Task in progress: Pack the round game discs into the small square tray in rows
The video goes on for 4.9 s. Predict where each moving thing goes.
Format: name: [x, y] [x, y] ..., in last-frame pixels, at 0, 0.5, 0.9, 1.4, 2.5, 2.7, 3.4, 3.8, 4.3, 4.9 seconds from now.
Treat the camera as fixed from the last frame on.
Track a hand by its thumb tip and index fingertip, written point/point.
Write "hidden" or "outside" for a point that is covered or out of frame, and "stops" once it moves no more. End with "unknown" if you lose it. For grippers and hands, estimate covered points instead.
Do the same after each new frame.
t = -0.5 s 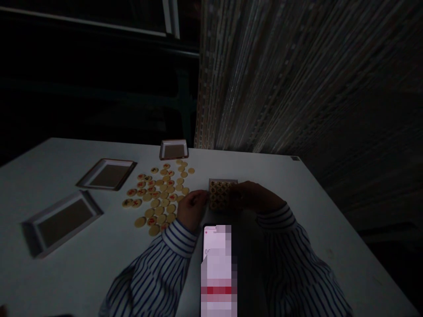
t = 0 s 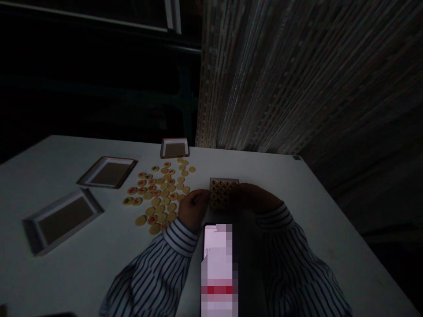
left hand: [208, 194]/[209, 194] [208, 194]/[209, 193] [208, 194]/[209, 193] [208, 194]/[209, 194] [207, 194]/[207, 193] [207, 194]/[207, 192] [167, 189]/[166, 186] [159, 193]/[160, 189] [164, 195]/[167, 192] [168, 198]/[172, 194]

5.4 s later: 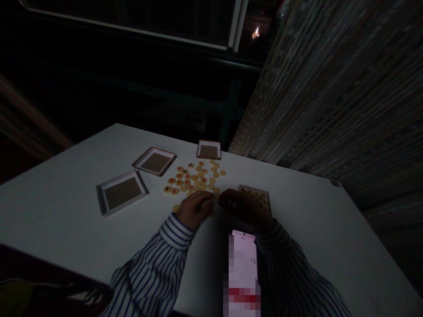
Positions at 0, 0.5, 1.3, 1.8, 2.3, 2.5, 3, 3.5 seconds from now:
round wooden disc with red character: [215, 199] [217, 200] [216, 198] [216, 198] [216, 198] [217, 198] [219, 197] [234, 196]
left hand: [211, 202]/[215, 196] [214, 207]/[217, 197] [215, 203]/[215, 196] [216, 203]/[215, 195] [217, 203]/[214, 195] [218, 202]/[214, 194] [220, 201]/[216, 192] [238, 199]/[233, 192]
right hand: [222, 203]/[220, 204] [221, 202]/[220, 204] [223, 200]/[220, 200] [223, 201]/[219, 199] [234, 200]/[230, 196] [247, 198]/[242, 194] [258, 198]/[252, 195] [264, 197]/[256, 193]

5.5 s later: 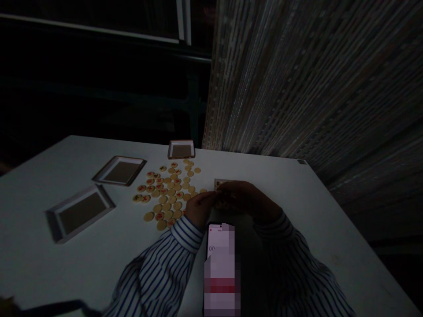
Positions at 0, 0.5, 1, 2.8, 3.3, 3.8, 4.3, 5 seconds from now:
left hand: [217, 196]/[217, 194] [217, 195]/[216, 193] [216, 196]/[216, 194] [211, 194]/[213, 196] [211, 195]/[213, 196] [211, 195]/[212, 196] [210, 194]/[210, 194] [182, 186]/[183, 185]

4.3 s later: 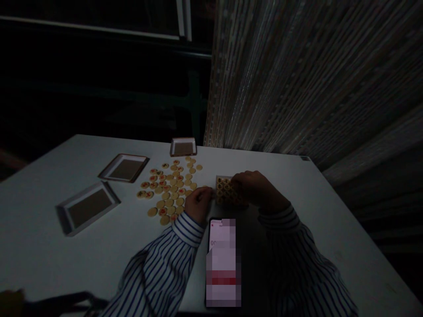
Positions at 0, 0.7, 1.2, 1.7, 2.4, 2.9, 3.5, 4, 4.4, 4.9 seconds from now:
round wooden disc with red character: [165, 220] [165, 220] [165, 220] [165, 220] hidden hidden [148, 214] [148, 215] stops
left hand: [211, 190]/[212, 190] [184, 182]/[185, 182] [146, 199]/[146, 197] [159, 223]/[160, 215] [168, 225]/[168, 217] [167, 224]/[168, 216] [147, 217]/[151, 211] [143, 219]/[149, 212] [144, 217]/[149, 213] [146, 216]/[152, 213]
right hand: [235, 184]/[234, 184] [236, 180]/[233, 179] [225, 186]/[225, 188] [209, 195]/[208, 197] [175, 206]/[177, 207] [174, 207]/[176, 208] [176, 206]/[176, 206] [176, 206]/[176, 207] [175, 207]/[176, 207] [180, 203]/[180, 204]

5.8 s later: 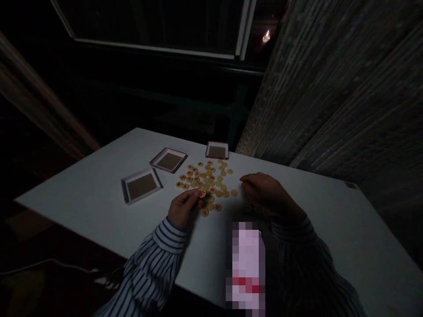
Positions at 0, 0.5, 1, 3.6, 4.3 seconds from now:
round wooden disc with red character: [202, 194] [217, 176] [239, 175] [247, 187] [247, 189]
left hand: [201, 192]/[201, 191] [217, 174]/[216, 175] [239, 175]/[237, 175] unknown
right hand: [245, 184]/[240, 181] [254, 182]/[248, 179] [260, 181]/[254, 177] [251, 189]/[246, 188] [252, 191]/[247, 188]

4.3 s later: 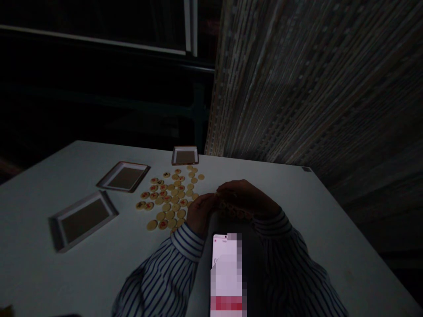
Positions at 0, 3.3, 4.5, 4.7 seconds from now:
right hand: [222, 197]/[217, 194] [218, 198]/[219, 199] [223, 209]/[226, 208] [223, 209]/[226, 208]

